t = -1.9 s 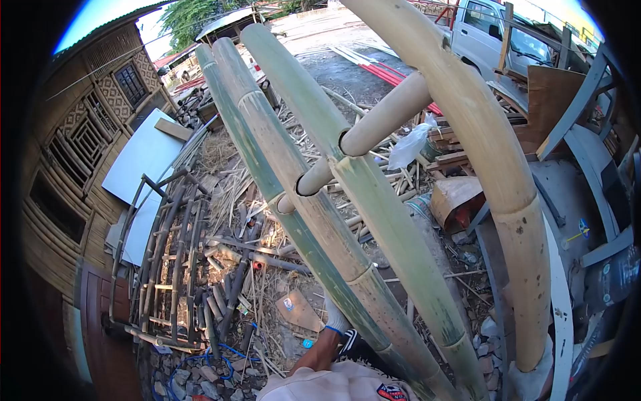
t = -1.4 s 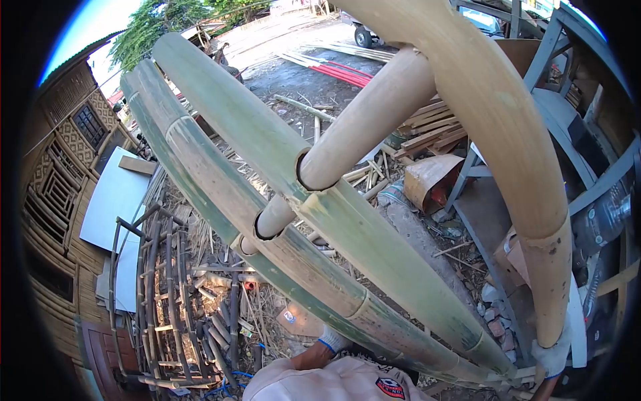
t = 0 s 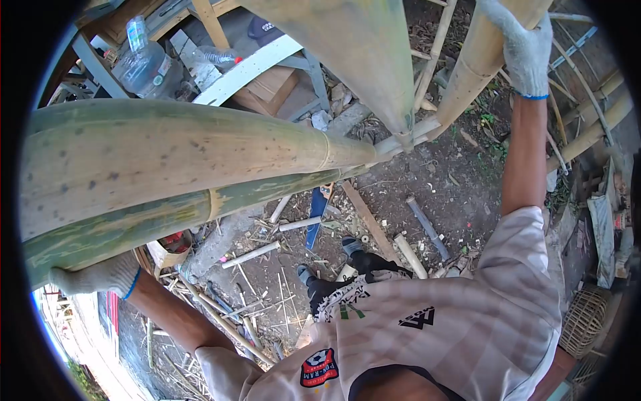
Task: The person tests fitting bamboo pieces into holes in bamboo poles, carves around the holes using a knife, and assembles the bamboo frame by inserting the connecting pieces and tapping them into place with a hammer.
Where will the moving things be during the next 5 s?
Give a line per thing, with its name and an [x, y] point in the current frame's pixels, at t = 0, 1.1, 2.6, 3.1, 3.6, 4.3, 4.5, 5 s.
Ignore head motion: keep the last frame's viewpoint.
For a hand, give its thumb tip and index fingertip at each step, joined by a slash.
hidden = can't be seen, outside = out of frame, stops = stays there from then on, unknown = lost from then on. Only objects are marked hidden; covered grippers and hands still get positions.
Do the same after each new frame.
bamboo pole frame: [290, 130] [259, 144] [181, 286] [179, 284] [223, 312] [279, 261] [286, 245] [296, 233]
left hand: [52, 264]/[49, 219] [56, 239]/[61, 201] [209, 316]/[201, 299] [218, 325]/[210, 307] [240, 324]/[238, 308] [222, 323]/[234, 315] [225, 319]/[229, 314] [225, 304]/[224, 311]
right hand: outside outside [206, 263]/[178, 231] [205, 281]/[179, 251] [228, 319]/[207, 297] [250, 307]/[239, 295] [283, 270]/[286, 254] [288, 216]/[302, 216]

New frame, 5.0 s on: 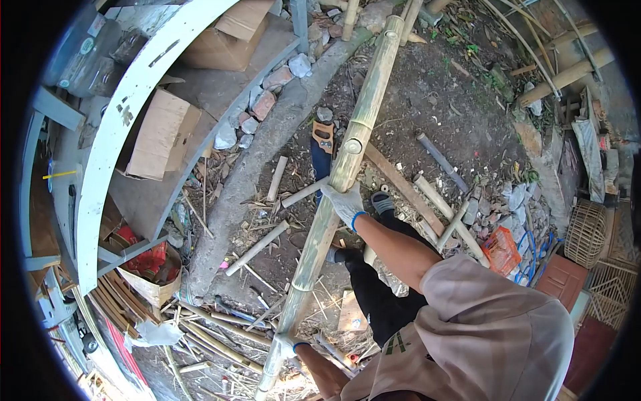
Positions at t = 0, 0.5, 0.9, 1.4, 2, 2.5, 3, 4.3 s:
bamboo pole frame: [333, 206] [343, 175] [327, 185] [332, 192] [347, 181] [354, 170] [348, 179] [348, 175]
short thick bamboo tube: [370, 255] [370, 255] [370, 255] [368, 239] [365, 208] [363, 179] [344, 193] [323, 188]
left hand: [268, 330]/[267, 336] [341, 222]/[316, 214] [331, 230]/[307, 218] [336, 235]/[309, 224] [342, 229]/[322, 222] stops
right hand: [324, 186]/[337, 181] [361, 193]/[368, 185] [382, 223]/[386, 229] [363, 236]/[372, 230] [385, 207]/[379, 168] [378, 196]/[377, 169] [364, 202]/[360, 173] [362, 208]/[340, 174]

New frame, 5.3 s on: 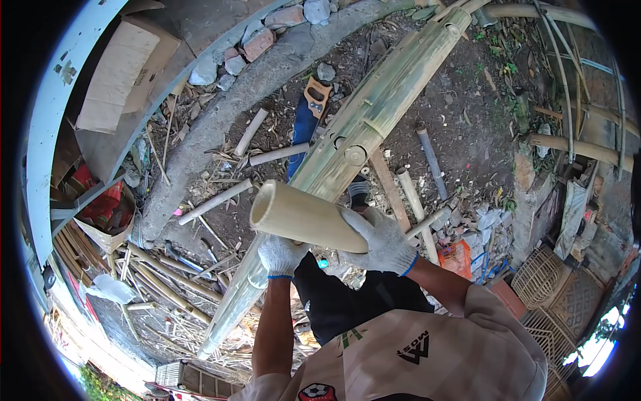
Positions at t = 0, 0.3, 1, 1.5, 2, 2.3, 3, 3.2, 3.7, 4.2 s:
bamboo pole frame: [329, 172] [327, 177] [299, 219] [289, 251] [292, 242] [319, 213] [348, 182] [345, 181] [315, 174] [333, 169]
short thick bamboo tube: [312, 219] [414, 209] [375, 180] [377, 184] [377, 184] [377, 184] [377, 184] [377, 184] [354, 209] [338, 218]
left hand: [312, 241]/[287, 223] [311, 236]/[284, 218] [314, 235]/[283, 220] [318, 278]/[292, 268] [299, 296]/[274, 290] [298, 296]/[273, 290] [329, 246]/[305, 222] [327, 245]/[302, 223] [312, 238]/[285, 218] [315, 239]/[294, 218]
right hand: [346, 252]/[343, 204] [399, 240]/[426, 214] [381, 198]/[382, 175] [360, 195]/[366, 186] [359, 197]/[367, 187] [364, 198]/[379, 189] [353, 207]/[365, 185] [374, 188]/[386, 169] [370, 226]/[372, 204] [352, 230]/[353, 203]

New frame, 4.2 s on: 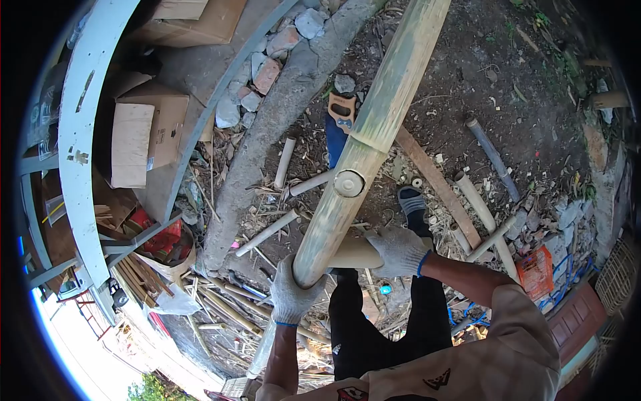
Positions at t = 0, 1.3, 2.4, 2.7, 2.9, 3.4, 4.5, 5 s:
bamboo pole frame: [340, 195] [344, 196] [355, 198] [359, 204] [360, 192] [347, 195] [353, 197] [356, 198]
short thick bamboo tube: [356, 253] [325, 186] [324, 212] [342, 187] [335, 224] [324, 206] [338, 181] [338, 187]
left hand: [323, 278]/[296, 257] [350, 233]/[303, 211] [368, 238]/[329, 228] [377, 240]/[338, 229] [383, 243]/[342, 231] [365, 233]/[327, 223] [369, 233]/[330, 225] [371, 233]/[332, 225]
right hand: [373, 266]/[375, 232] [368, 227]/[374, 189] [363, 249]/[370, 219] [359, 235]/[369, 209] [375, 254]/[374, 221] [365, 242]/[377, 206] [361, 234]/[378, 204] [379, 220]/[393, 186]

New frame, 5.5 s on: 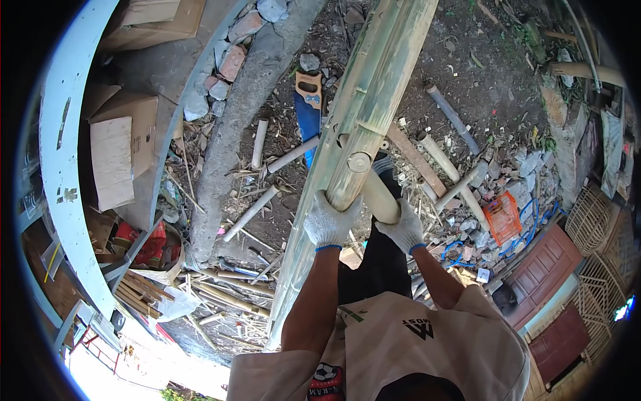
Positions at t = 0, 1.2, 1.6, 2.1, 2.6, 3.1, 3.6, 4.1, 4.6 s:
bamboo pole frame: [343, 170] [348, 157] [345, 166] [345, 166] [343, 165] [332, 173] [316, 167] [317, 162] [318, 168]
short thick bamboo tube: [379, 196] [343, 192] [335, 211] [329, 211] [340, 198] [374, 199] [309, 162] [359, 186] [397, 165]
left hand: [362, 199]/[328, 195] [352, 208]/[334, 197] [351, 204]/[334, 194] [354, 205]/[331, 192] [348, 203]/[328, 189] [345, 195]/[315, 189] [325, 192]/[298, 187] [330, 193]/[297, 184] [332, 193]/[300, 186]
right hand: [378, 224]/[396, 203] [376, 221]/[381, 180] [373, 219]/[379, 179] [371, 222]/[379, 181] [374, 220]/[384, 177] [394, 219]/[398, 190] [337, 189]/[345, 160] [366, 207]/[374, 178] [406, 189]/[420, 171]

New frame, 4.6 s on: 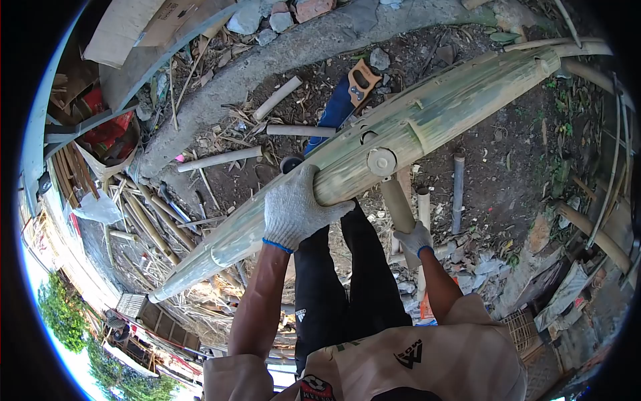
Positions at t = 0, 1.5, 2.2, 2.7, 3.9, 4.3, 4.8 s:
bamboo pole frame: [351, 170] [311, 197] [261, 237] [336, 192] [363, 179] stops
left hand: [351, 207]/[315, 175] [369, 224]/[333, 210] [371, 234]/[342, 210] [374, 228]/[342, 200] [367, 219]/[335, 195] stops
right hand: [394, 234]/[413, 225] [399, 194]/[374, 168] [390, 209]/[398, 184] [386, 215]/[392, 199] [380, 210]/[386, 207] [381, 215]/[385, 211] [386, 223]/[387, 217]

